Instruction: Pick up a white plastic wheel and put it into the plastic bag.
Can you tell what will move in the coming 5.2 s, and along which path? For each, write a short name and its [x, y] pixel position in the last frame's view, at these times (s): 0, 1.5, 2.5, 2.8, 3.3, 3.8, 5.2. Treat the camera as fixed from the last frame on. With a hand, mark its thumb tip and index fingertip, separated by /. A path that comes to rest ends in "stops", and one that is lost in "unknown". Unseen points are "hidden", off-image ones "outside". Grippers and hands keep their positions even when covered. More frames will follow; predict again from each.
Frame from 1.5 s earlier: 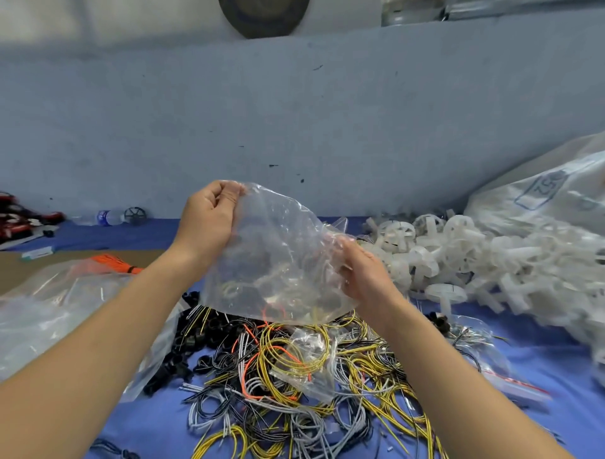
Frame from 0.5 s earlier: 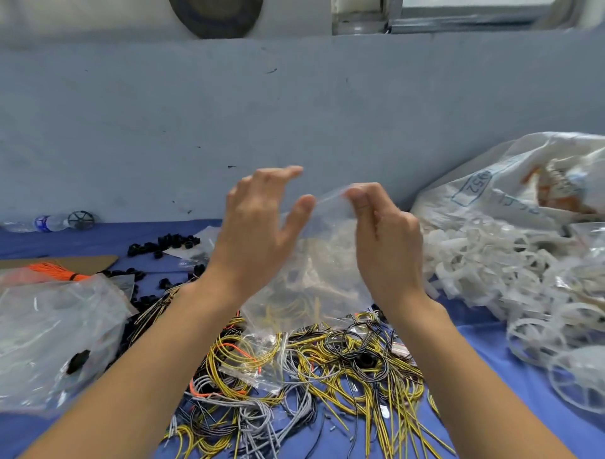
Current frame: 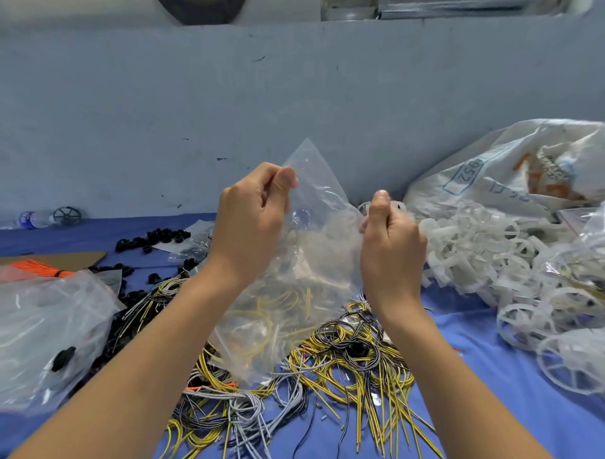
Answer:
clear plastic bag: [295, 270] [380, 360] [351, 367] [376, 371] [382, 357] [382, 358] [367, 308]
left hand: [288, 169]/[294, 190] [372, 326]/[367, 305] [320, 322]/[324, 305] [274, 309]/[283, 300] [306, 331]/[310, 328] [313, 341]/[312, 333] [270, 330]/[258, 333]
right hand: [387, 193]/[363, 234] [429, 300]/[434, 280] [346, 303]/[341, 290] [312, 324]/[310, 312] [335, 305]/[327, 291] [337, 304]/[327, 293] [331, 313]/[324, 303]

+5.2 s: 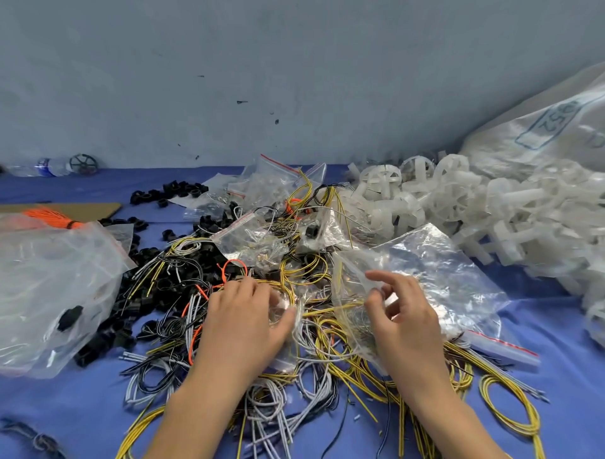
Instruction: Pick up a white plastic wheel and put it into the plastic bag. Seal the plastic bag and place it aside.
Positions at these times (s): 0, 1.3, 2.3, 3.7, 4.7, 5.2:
clear plastic bag: [421, 289] [425, 290] [449, 282] [444, 284] [445, 296] [436, 289]
yellow wire coil: hidden [271, 286] [267, 320] [283, 281] [338, 327] [332, 319]
left hand: [296, 305]/[280, 307] [235, 253]/[241, 260] [305, 280]/[293, 268] [277, 247]/[275, 270] [344, 330]/[344, 326] [327, 306]/[330, 322]
right hand: [371, 291]/[364, 279] [368, 294]/[361, 279] [399, 280]/[393, 266] [395, 283]/[386, 267] [372, 291]/[366, 278] [362, 295]/[356, 282]

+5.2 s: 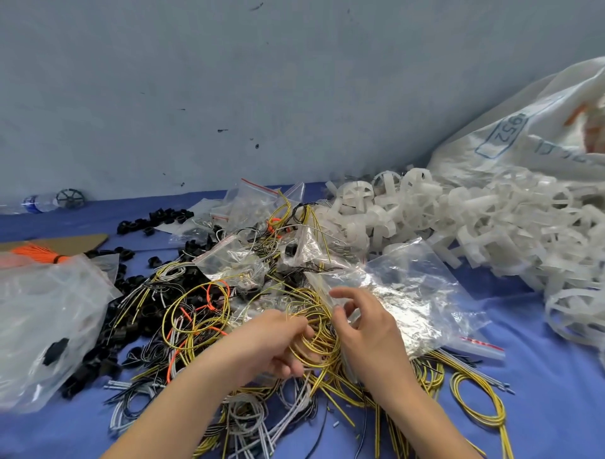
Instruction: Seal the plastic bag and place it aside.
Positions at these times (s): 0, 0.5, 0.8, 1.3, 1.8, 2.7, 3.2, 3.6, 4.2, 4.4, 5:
clear plastic bag: [402, 295] [401, 302] [397, 302] [401, 294] [399, 286] [417, 310] [416, 306] [418, 310] [406, 311] [408, 311] [412, 306]
yellow wire coil: [310, 331] [299, 319] [292, 296] [308, 317] [313, 306] [375, 304] [419, 311] [464, 317] stops
left hand: [305, 319]/[309, 335] [280, 305]/[294, 320] [279, 292]/[295, 301] [295, 306]/[311, 322] [341, 320]/[362, 323] [366, 312]/[387, 314] unknown
right hand: [335, 306]/[329, 295] [332, 304]/[325, 294] [325, 316]/[320, 300] [338, 300]/[335, 278] [336, 304]/[329, 280] [341, 309]/[328, 287] [340, 305]/[323, 281] [346, 288]/[335, 267] [357, 294]/[350, 278] [365, 290]/[359, 275] [372, 284]/[368, 269]

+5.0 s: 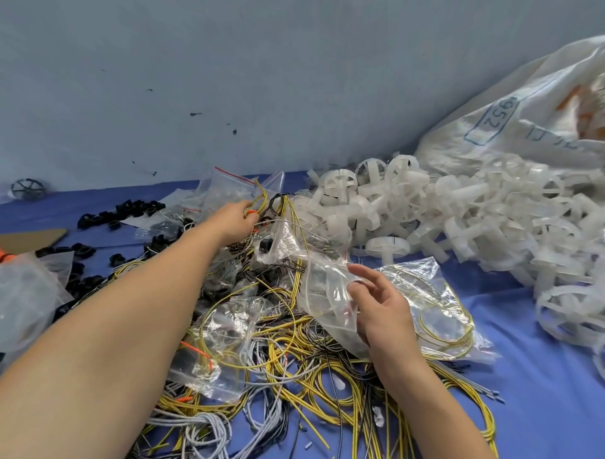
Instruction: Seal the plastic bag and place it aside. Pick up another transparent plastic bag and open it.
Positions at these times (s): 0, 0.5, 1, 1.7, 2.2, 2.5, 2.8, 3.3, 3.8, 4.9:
clear plastic bag: [395, 308] [397, 306] [397, 307] [412, 312] [411, 314] [411, 314] [411, 316] [434, 324] stops
small orange wire coil: [251, 214] [252, 239] [244, 275] [239, 274] [235, 247] [273, 265] [346, 317] [402, 335] [473, 358] [473, 358]
left hand: [257, 213]/[252, 200] [253, 244]/[246, 246] [237, 306]/[253, 281] [227, 264]/[232, 264] [227, 253]/[222, 256] [260, 256]/[257, 259] [325, 295]/[331, 301] unknown
right hand: [351, 283]/[347, 267] [351, 282]/[348, 265] [353, 281]/[350, 265] [367, 281]/[365, 265] [361, 280]/[359, 268] [351, 285]/[350, 270] [332, 300]/[331, 278] [344, 297]/[341, 269] [368, 284]/[370, 265] [367, 285]/[370, 267]

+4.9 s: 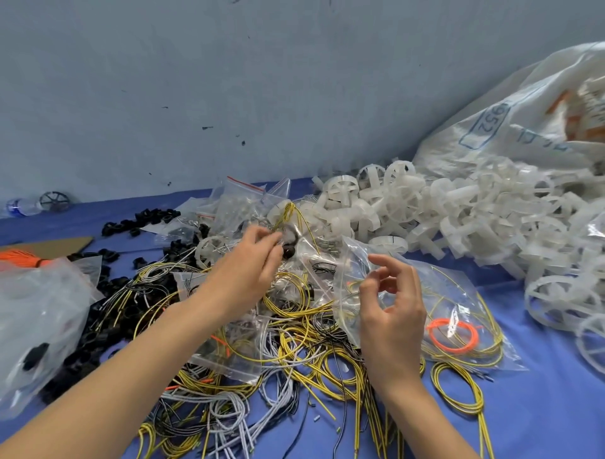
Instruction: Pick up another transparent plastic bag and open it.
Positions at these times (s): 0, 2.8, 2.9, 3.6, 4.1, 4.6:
clear plastic bag: [425, 305] [415, 304] [409, 307] [415, 312] stops
thin black wire coil: [282, 237] [454, 321] stops
left hand: [285, 247]/[285, 235] [328, 304]/[337, 302] [300, 306]/[316, 299] [138, 304]/[150, 289] [238, 281]/[247, 267] [316, 311]/[309, 296]
right hand: [366, 276]/[367, 260] [338, 293]/[327, 281] [331, 297]/[324, 286] [342, 315]/[339, 286] [350, 301]/[348, 278] [353, 297]/[352, 275]

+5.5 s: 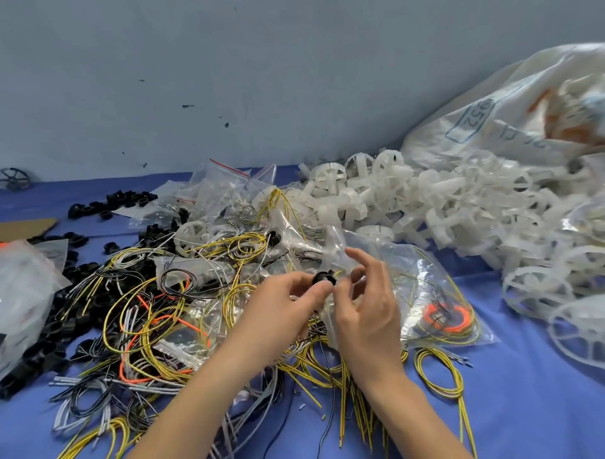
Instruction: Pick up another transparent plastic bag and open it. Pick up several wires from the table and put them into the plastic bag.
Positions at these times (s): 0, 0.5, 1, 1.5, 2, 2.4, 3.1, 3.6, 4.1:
clear plastic bag: [408, 289] [414, 291] [418, 291] [411, 293] [417, 295] [418, 293] [416, 296] [425, 291] [433, 296]
black plastic ring piece: [324, 280] [382, 284] [443, 288] stops
white plastic wheel: hidden hidden hidden [328, 208] [328, 203] [329, 202] [339, 282] [400, 264] [433, 276]
left hand: [331, 282]/[330, 293] [336, 293]/[352, 289] [357, 281]/[372, 285] [326, 215]/[332, 213] [331, 218]/[326, 225] [332, 213]/[334, 237] [313, 276]/[330, 274] [363, 283]/[386, 289] [370, 279]/[385, 283]
right hand: [341, 277]/[344, 250] [341, 281]/[343, 250] [355, 272]/[358, 248] [366, 270]/[371, 254] [372, 269]/[376, 256] [374, 270]/[377, 256] [363, 261]/[357, 245] [351, 269]/[346, 247] [367, 261]/[358, 238]

